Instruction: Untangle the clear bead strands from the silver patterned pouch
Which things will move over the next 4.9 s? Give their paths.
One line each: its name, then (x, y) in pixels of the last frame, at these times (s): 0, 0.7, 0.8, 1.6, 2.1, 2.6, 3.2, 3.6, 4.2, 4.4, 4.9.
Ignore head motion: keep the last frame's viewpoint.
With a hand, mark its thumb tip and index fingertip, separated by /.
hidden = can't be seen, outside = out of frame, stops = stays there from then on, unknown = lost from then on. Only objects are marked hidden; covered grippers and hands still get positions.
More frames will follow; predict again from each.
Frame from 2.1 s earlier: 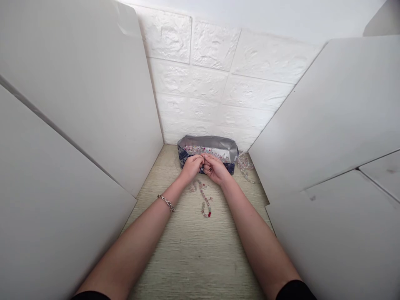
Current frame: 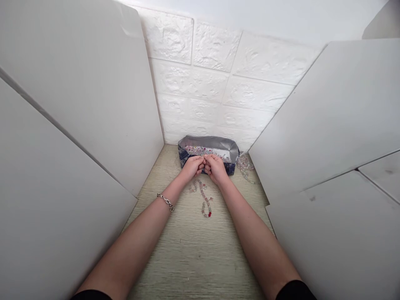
right hand: (205, 155)/(207, 161) (204, 154)/(204, 158) (204, 153)/(204, 158) (268, 116)/(263, 124) (219, 140)/(217, 144) (204, 155)/(202, 158) (208, 158)/(209, 152) (209, 151)/(213, 158) (211, 151)/(211, 159) (209, 154)/(210, 157) (209, 153)/(205, 155)

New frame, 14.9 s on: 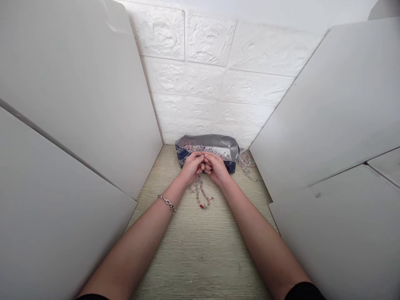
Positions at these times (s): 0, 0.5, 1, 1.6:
right hand: (205, 155)/(202, 153) (207, 154)/(204, 153) (206, 154)/(203, 154) (226, 138)/(226, 138)

